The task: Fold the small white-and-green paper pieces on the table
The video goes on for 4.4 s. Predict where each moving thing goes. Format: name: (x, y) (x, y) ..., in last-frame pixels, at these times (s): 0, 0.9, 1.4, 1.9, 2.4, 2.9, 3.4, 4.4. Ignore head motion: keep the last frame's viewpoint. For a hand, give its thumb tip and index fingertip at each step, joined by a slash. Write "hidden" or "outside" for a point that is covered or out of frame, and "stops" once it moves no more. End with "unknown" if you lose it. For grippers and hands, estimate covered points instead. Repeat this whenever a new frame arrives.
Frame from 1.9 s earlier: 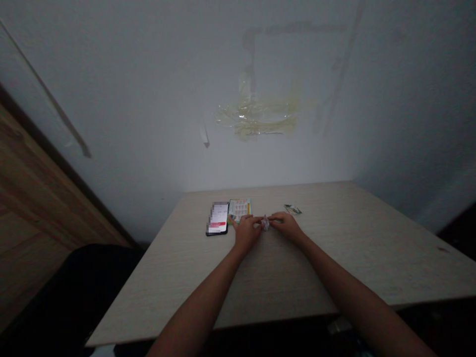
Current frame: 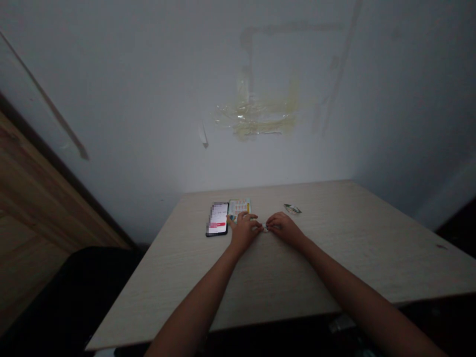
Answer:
left hand: (261, 228)/(262, 227) (263, 228)/(262, 229) (264, 228)/(265, 225) (262, 228)/(264, 225) (263, 233)/(266, 231) (265, 237)/(268, 232) stops

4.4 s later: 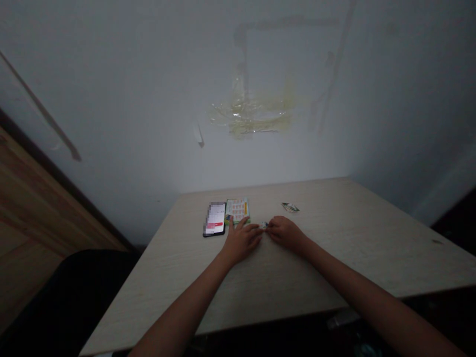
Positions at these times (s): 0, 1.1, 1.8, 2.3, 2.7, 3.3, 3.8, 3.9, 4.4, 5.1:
left hand: (260, 238)/(265, 231) (261, 239)/(265, 231) (260, 235)/(264, 230) (259, 234)/(264, 230) (260, 235)/(264, 229) (261, 235)/(263, 230) (261, 237)/(263, 229) (262, 237)/(264, 229) (262, 238)/(264, 227) (258, 228)/(262, 223)
right hand: (269, 233)/(266, 234) (267, 230)/(267, 234) (268, 231)/(265, 233) (268, 230)/(264, 231) (267, 229)/(265, 229) (268, 228)/(263, 228) (268, 229)/(262, 226) (269, 228)/(263, 225) (267, 229)/(266, 223) (269, 225)/(267, 219)

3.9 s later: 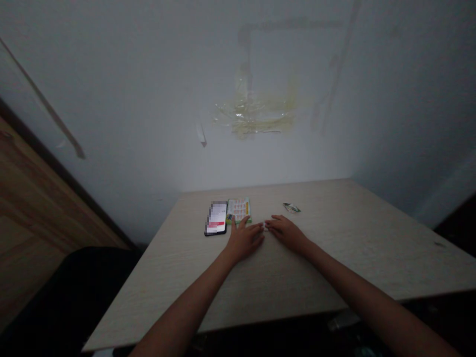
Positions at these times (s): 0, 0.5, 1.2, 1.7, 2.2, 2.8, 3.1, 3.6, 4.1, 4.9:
left hand: (263, 237)/(265, 229) (263, 238)/(266, 228) (260, 228)/(263, 223) (262, 221)/(263, 222) (263, 223)/(264, 222) (262, 222)/(262, 224) (261, 222)/(261, 223) (256, 220)/(257, 221) (253, 220)/(255, 220) (263, 226)/(263, 219)
right hand: (270, 229)/(264, 225) (269, 229)/(267, 223) (271, 225)/(268, 219) (271, 222)/(271, 221) (269, 224)/(268, 224) (269, 224)/(268, 225) (271, 223)/(269, 223) (273, 220)/(271, 221) (275, 218)/(274, 220) (277, 221)/(276, 222)

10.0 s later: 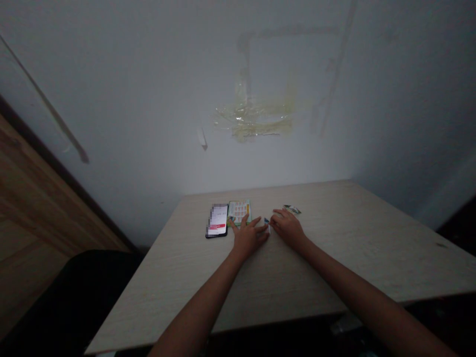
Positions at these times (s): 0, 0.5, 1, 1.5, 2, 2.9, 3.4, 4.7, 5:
right hand: (272, 222)/(271, 223) (272, 223)/(272, 224) (272, 222)/(271, 223) (273, 222)/(275, 222) (274, 223)/(273, 224) (271, 222)/(272, 221) (272, 223)/(267, 218) (276, 232)/(271, 232) (275, 232)/(271, 233)

